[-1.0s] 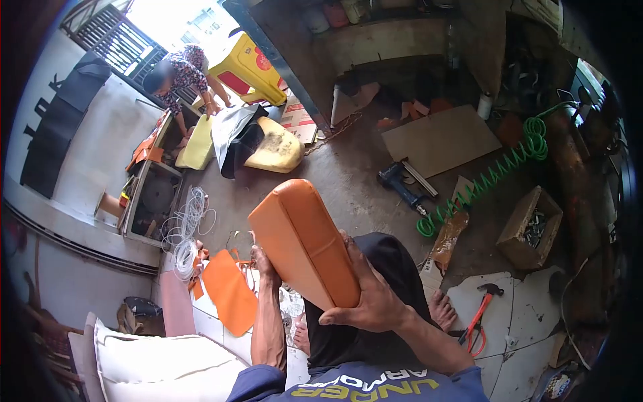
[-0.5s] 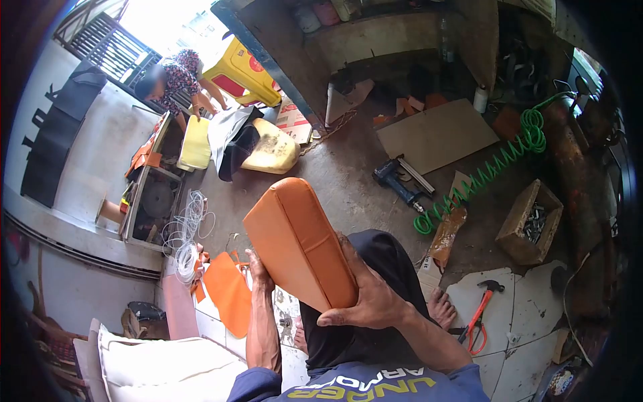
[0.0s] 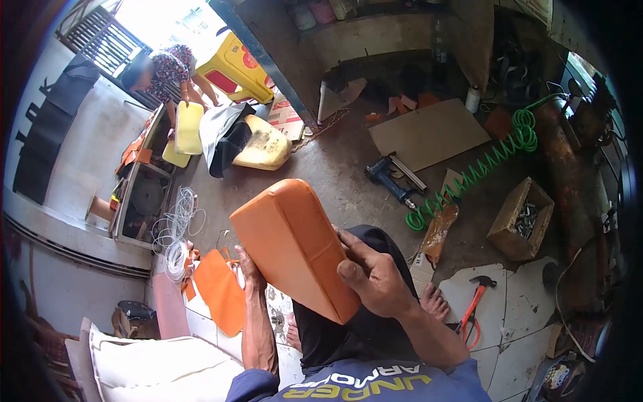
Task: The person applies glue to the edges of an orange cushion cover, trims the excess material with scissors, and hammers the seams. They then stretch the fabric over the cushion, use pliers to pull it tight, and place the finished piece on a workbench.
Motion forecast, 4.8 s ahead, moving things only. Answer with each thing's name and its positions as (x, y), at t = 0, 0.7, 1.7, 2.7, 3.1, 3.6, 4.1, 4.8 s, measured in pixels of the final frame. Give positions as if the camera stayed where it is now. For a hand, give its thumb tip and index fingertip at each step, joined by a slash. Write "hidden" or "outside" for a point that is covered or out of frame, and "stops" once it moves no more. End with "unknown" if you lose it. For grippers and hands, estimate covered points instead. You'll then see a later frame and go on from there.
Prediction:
orange upholstered cushion: (295, 248) (301, 241) (309, 238) (327, 248) (291, 231) (168, 189) outside outside
left hand: (236, 246)/(254, 235) (237, 243)/(255, 237) (227, 249)/(241, 243) (231, 266)/(249, 261) (220, 268)/(242, 264) (121, 224)/(137, 210) (186, 170)/(194, 171) (186, 169)/(189, 170)
right hand: (332, 279)/(340, 225) (362, 281)/(363, 226) (383, 250)/(374, 211) (419, 208)/(382, 219) (326, 173)/(328, 193) (186, 180)/(221, 142) unknown

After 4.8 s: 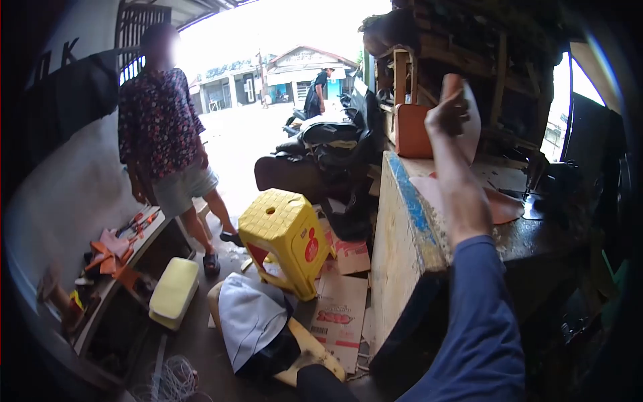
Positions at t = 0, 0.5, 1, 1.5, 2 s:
orange upholstered cushion: (462, 116) (433, 135) stops
yellow foam motorcycle seat with grey-black cover: (266, 334) (266, 334) (266, 334) (274, 339) (287, 380)
left hand: (212, 376)/(218, 380) (223, 356)/(229, 360) outside outside outside/(252, 401)
right hand: (438, 104)/(463, 93) (392, 121)/(404, 110) (341, 121)/(350, 119) (319, 353)/(332, 340) outside

